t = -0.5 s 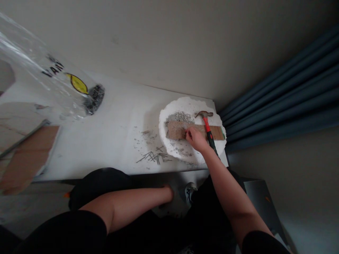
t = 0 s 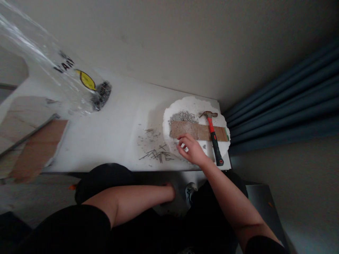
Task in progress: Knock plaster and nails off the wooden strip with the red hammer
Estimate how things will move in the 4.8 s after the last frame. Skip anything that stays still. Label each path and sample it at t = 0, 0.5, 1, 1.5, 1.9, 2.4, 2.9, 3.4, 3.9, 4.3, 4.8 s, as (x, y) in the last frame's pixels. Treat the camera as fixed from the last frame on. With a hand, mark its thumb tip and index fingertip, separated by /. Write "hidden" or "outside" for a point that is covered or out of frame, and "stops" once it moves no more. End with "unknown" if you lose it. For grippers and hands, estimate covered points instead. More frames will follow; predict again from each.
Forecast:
right hand: (178, 146)/(179, 147) (181, 139)/(180, 130) (192, 132)/(188, 125) (195, 131)/(192, 128) (196, 130)/(194, 127) (194, 131)/(191, 129) (188, 138)/(184, 136) (199, 138)/(193, 137) (212, 136)/(213, 131) (208, 140)/(208, 134) (200, 142)/(200, 133)

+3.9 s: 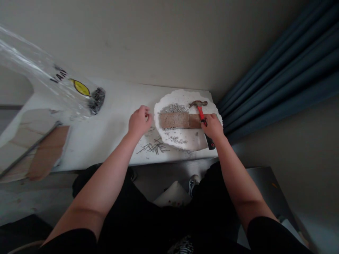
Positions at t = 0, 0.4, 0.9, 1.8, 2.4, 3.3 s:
left hand: (150, 116)/(150, 111) (147, 148)/(145, 145) (159, 129)/(160, 126) (186, 128)/(187, 128) (186, 128)/(190, 129) (186, 130)/(189, 120)
right hand: (202, 123)/(203, 119) (198, 127)/(198, 122) (192, 130)/(190, 122) (190, 130)/(188, 126) stops

